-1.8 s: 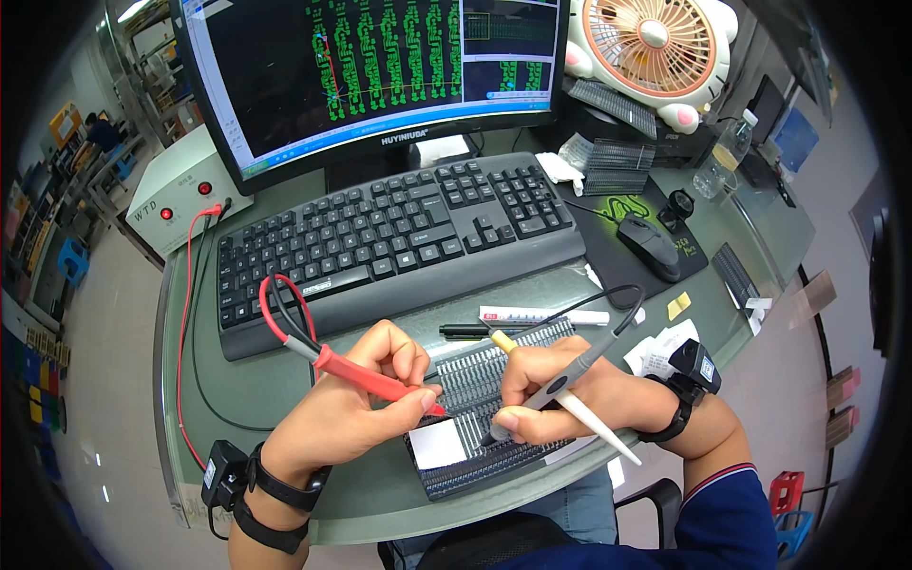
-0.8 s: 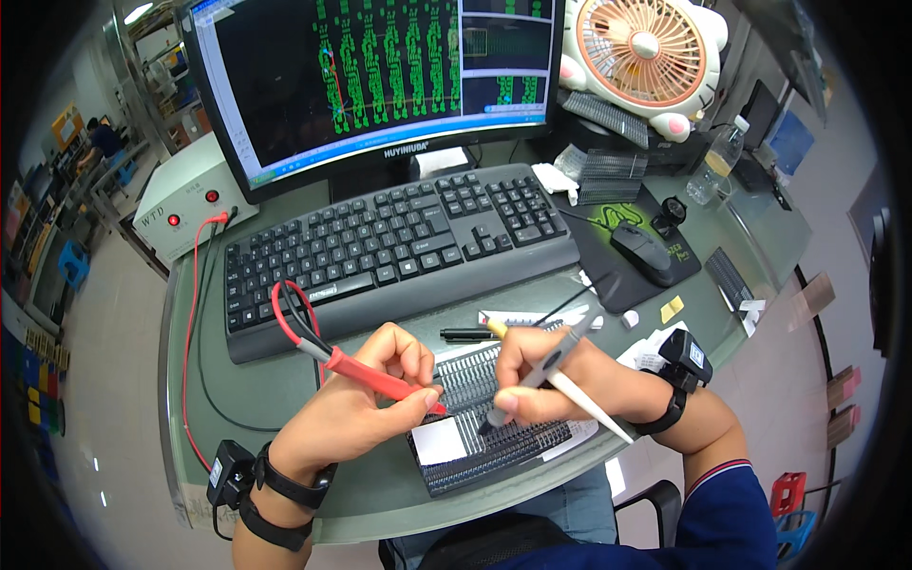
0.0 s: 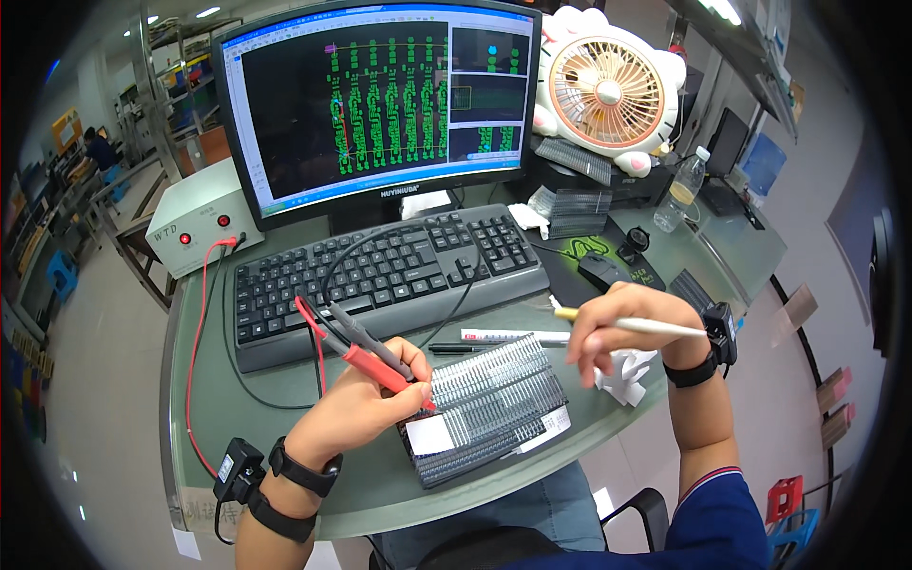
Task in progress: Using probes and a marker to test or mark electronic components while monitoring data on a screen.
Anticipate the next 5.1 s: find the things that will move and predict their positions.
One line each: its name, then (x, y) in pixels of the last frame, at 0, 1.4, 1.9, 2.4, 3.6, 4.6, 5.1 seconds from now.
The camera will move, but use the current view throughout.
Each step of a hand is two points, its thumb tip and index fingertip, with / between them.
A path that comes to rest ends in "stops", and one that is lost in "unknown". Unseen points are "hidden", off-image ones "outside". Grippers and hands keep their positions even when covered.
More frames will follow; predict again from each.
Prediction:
red test probe: (382, 373) (367, 405) (371, 384) (373, 383) (373, 382) (319, 426) (346, 404)
gray test probe: (370, 343) (369, 366) (375, 353) (377, 351) (377, 350) (302, 389) (348, 369)
white craft knife with yellow tip: (634, 323) (556, 362) (509, 403) (505, 401) (527, 398) (584, 361) (613, 341)
white paint marker: (516, 336) (535, 335) (507, 374) (506, 377) (522, 373) (497, 358) (588, 301)
dark circuit panel: (484, 396) (484, 396) (484, 396) (484, 396) (484, 396) (424, 365) (423, 380)
white paper label: (429, 436) (429, 436) (429, 436) (429, 436) (429, 436) (365, 358) (423, 420)
left hand: (427, 393)/(419, 379) (408, 411)/(433, 455) (406, 378)/(421, 418) (408, 374)/(420, 417) (410, 374)/(421, 415) (321, 391)/(420, 431) (392, 409)/(406, 412)
right hand: (583, 355)/(573, 364) (492, 365)/(494, 345) (457, 419)/(476, 400) (455, 414)/(471, 395) (472, 420)/(486, 406) (483, 441)/(430, 338) (571, 304)/(530, 301)

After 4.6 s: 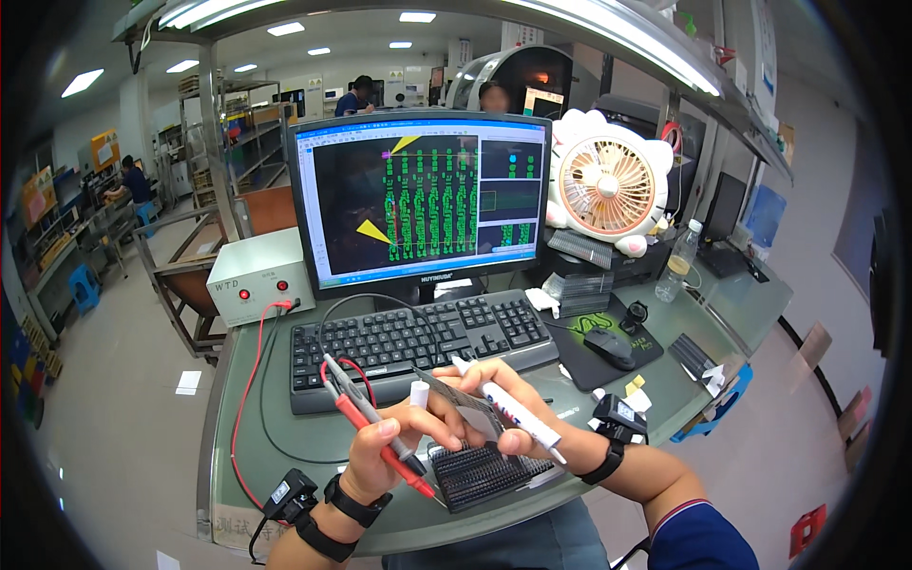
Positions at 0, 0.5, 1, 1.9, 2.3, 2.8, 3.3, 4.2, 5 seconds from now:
red test probe: (379, 442) (393, 436) (422, 433) (422, 433) (421, 435) (414, 444) (402, 448) (399, 438) (403, 436)
gray test probe: (369, 415) (397, 409) (434, 409) (435, 411) (433, 411) (423, 412) (405, 415) stops
white craft knife with yellow tip: (578, 406) (600, 388) (538, 422) (537, 425) (538, 433) (568, 392) (533, 398) (601, 325) (640, 301)
white paint marker: (510, 405) (584, 363) (545, 413) (533, 420) (535, 427) (550, 382) (483, 382) (547, 387) (547, 387)
dark circuit panel: (459, 402) (454, 419) (465, 424) (465, 421) (465, 425) (474, 425) (476, 432) (457, 431) (461, 428)
white paper label: (419, 393) (453, 448) (462, 450) (462, 451) (462, 453) (465, 455) (464, 460) (456, 457) (457, 455)
left hand: (385, 415)/(453, 450) (431, 438)/(438, 446) (455, 444)/(444, 448) (455, 442)/(444, 446) (452, 444)/(441, 447) (451, 448)/(443, 459) (443, 458)/(444, 467) (435, 440)/(445, 453) (442, 434)/(443, 459)
right hand: (500, 452)/(461, 386) (566, 362)/(536, 363) (495, 431)/(509, 417) (495, 436)/(506, 419) (494, 445)/(509, 430) (525, 397)/(524, 383) (473, 405)/(466, 392) (584, 309)/(590, 310) (622, 296)/(626, 290)

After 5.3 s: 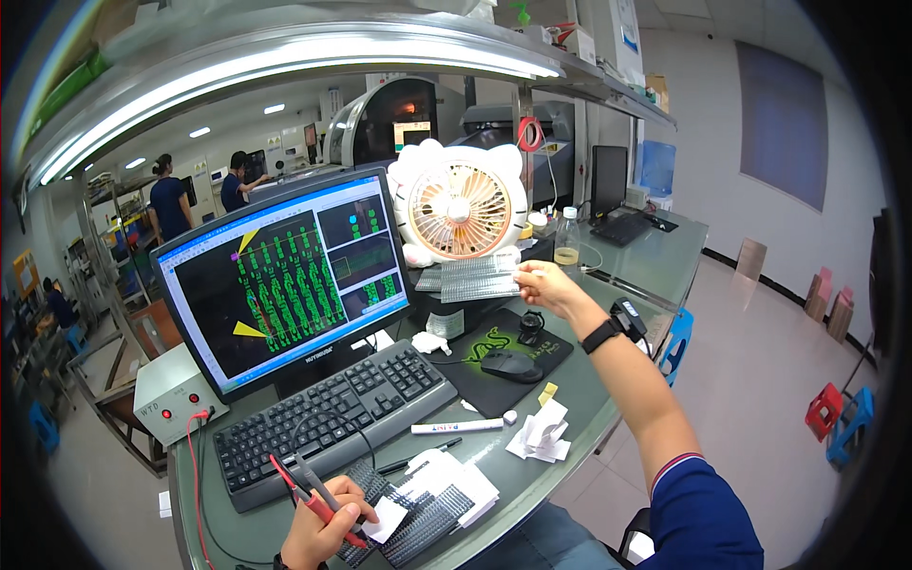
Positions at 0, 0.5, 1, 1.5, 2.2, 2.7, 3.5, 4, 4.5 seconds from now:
red test probe: (325, 514) (325, 515) (321, 511) (334, 509) (334, 513) (329, 522) (284, 512) stops
gray test probe: (321, 489) (320, 489) (312, 481) (327, 479) (325, 482) (321, 491) (262, 489) stops
white craft knife with yellow tip: (524, 299) (502, 286) (463, 476) (434, 505) (539, 410) (517, 404) (539, 302) (525, 308) (526, 305)
dark circuit panel: (370, 496) (372, 498) (372, 502) (377, 509) (383, 510) (382, 501) (474, 321) (473, 326) (478, 318)
dark circuit panel: (477, 278) (456, 283) stops
white paper label: (385, 519) (385, 520) (408, 502) (452, 467) (509, 414) (496, 430) stops
left hand: (357, 505)/(369, 523) (357, 507)/(367, 519) (345, 501)/(355, 517) (354, 502)/(362, 514) (356, 506)/(361, 516) (355, 515)/(368, 526) (278, 486)/(308, 495) stops
right hand: (512, 274)/(515, 279) (488, 279)/(501, 279) (427, 504)/(432, 469) (408, 513)/(406, 499) (505, 418)/(514, 403) (481, 420)/(484, 405) (508, 294)/(511, 298) stops

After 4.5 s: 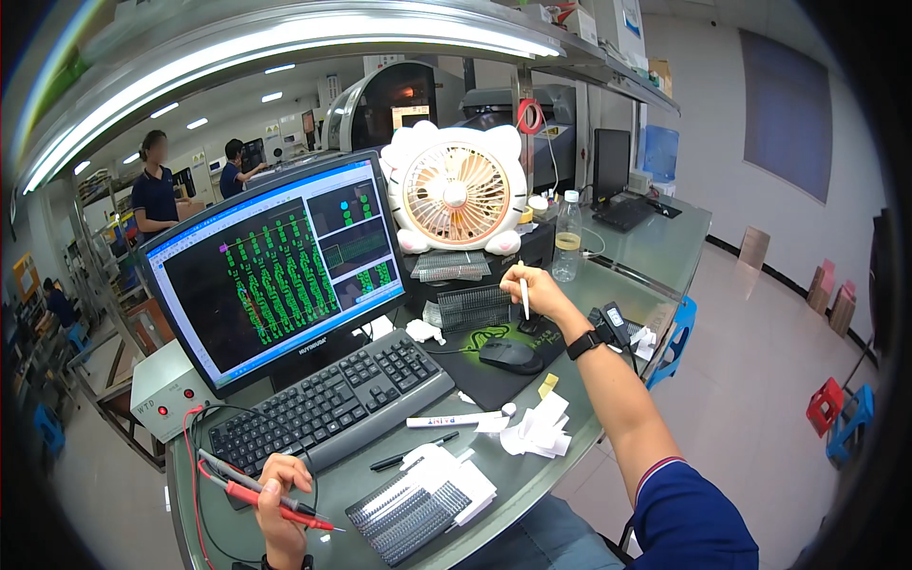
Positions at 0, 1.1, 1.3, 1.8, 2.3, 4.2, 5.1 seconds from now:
red test probe: (274, 506) (290, 487) (297, 487) (323, 489) (355, 479) (368, 484) (368, 487)
gray test probe: (254, 486) (270, 471) (278, 474) (304, 477) (332, 464) (347, 471) (343, 473)
white craft knife with yellow tip: (524, 292) (517, 306) (518, 311) (520, 308) (514, 313) (421, 369) (437, 343)
left hand: (271, 485)/(303, 493) (294, 462)/(304, 464) (304, 465)/(314, 461) (348, 481)/(349, 464) (385, 470)/(376, 461) (399, 478)/(394, 472) (399, 481)/(391, 472)
right hand: (502, 286)/(506, 289) (500, 283)/(503, 284) (501, 287)/(504, 288) (501, 284)/(503, 285) (494, 288)/(495, 288) (396, 368)/(397, 364) (416, 337)/(417, 324)

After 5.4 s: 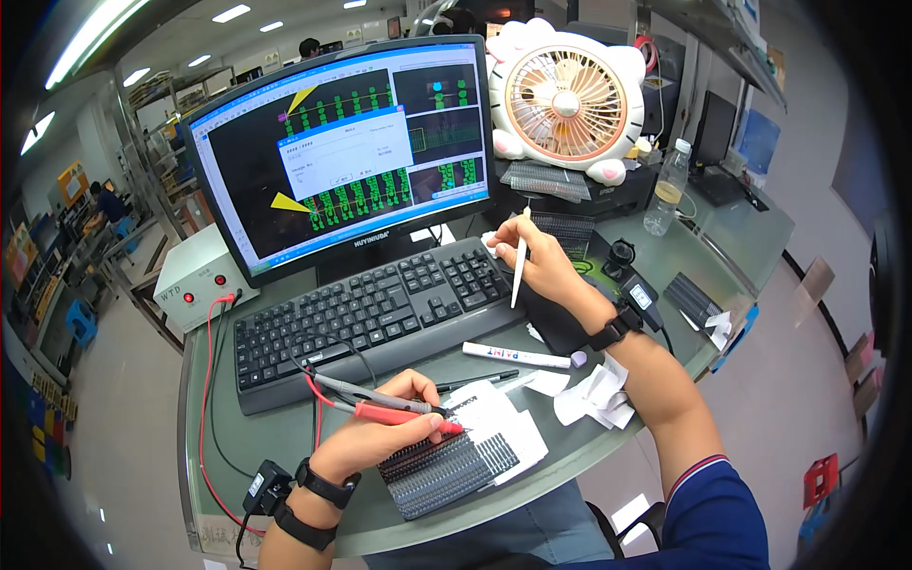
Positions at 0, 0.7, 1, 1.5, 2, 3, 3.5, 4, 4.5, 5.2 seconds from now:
red test probe: (403, 419) (401, 417) (401, 416) (405, 417) (402, 417) (406, 417) (407, 414) (404, 417) (322, 380) (289, 359)
gray test probe: (379, 398) (382, 396) (380, 396) (381, 394) (380, 396) (384, 394) (384, 392) (382, 395) (296, 359) (271, 346)
white craft knife with yellow tip: (520, 264) (506, 287) (483, 279) (503, 257) (513, 259) (498, 275) (534, 281) (534, 287) (531, 285) (410, 481)
dark circuit panel: (446, 469) (446, 469) (446, 469) (446, 469) (446, 469) (446, 469) (446, 469) (446, 469) (446, 469) (410, 495)
left hand: (442, 420)/(435, 406) (438, 415)/(431, 404) (437, 415)/(432, 402) (444, 415)/(437, 405) (440, 414)/(433, 405) (442, 414)/(438, 405) (443, 413)/(436, 403) (441, 415)/(434, 404) (334, 350)/(341, 358) (285, 328)/(300, 343)
right hand: (498, 248)/(502, 237) (483, 267)/(485, 266) (457, 267)/(460, 264) (484, 244)/(486, 233) (498, 245)/(498, 235) (471, 261)/(475, 261) (510, 265)/(514, 269) (516, 266)/(519, 265) (509, 272)/(513, 264) (435, 508)/(384, 466)

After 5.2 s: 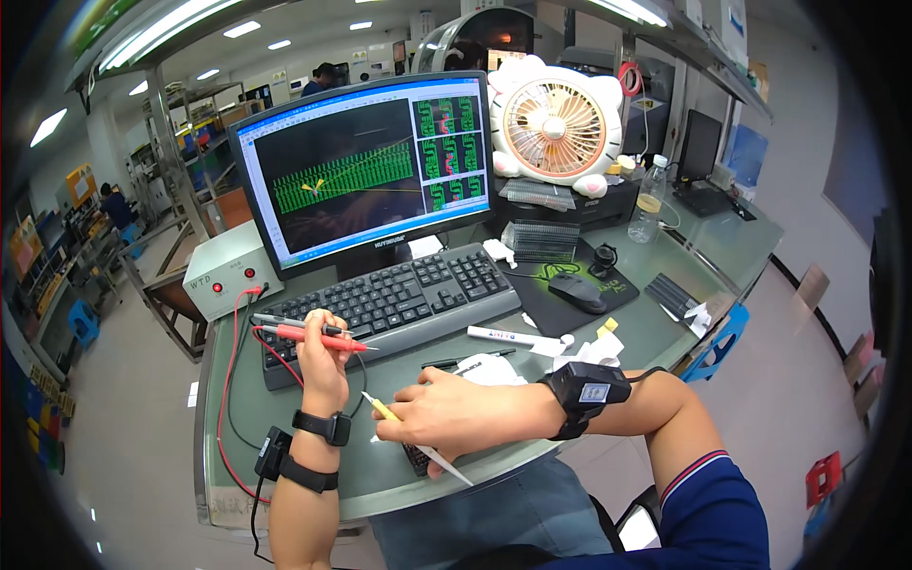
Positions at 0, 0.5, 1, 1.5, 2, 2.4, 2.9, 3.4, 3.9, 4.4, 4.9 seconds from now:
red test probe: (318, 338) (319, 338) (346, 342) (380, 377) (390, 390) (386, 382) (397, 390) (350, 350) (399, 390) stops
gray test probe: (302, 325) (300, 324) (330, 323) (367, 354) (378, 359) (375, 350) (385, 354) (340, 326) (383, 352) (392, 354) (392, 355)
white craft knife with yellow tip: (422, 445) (473, 350) (547, 380) (505, 363) (574, 292) (590, 299) (588, 305) (592, 297) (585, 304) stops
dark circuit panel: (422, 456) (383, 397) (461, 412) stops
black computer mouse: hidden hidden hidden (579, 288) (561, 282) (572, 287) (570, 292) (573, 286) (569, 293) stops
left hand: (315, 310)/(328, 324) (321, 310)/(333, 323) (361, 318)/(362, 328) (407, 374)/(405, 363) (424, 394)/(418, 381) (420, 388)/(412, 374) (427, 399)/(418, 385) (371, 342)/(370, 338) (429, 394)/(419, 382) (438, 397)/(429, 386) (438, 397)/(429, 388)
right hand: (444, 470)/(399, 430) (447, 412)/(437, 350) (540, 423)/(519, 381) (470, 378)/(464, 360) (542, 278)/(538, 275) (571, 302)/(574, 278) (572, 306)/(570, 283) (576, 301)/(573, 275) (573, 307)/(570, 286) (570, 307)/(568, 279) (573, 308)/(569, 286)

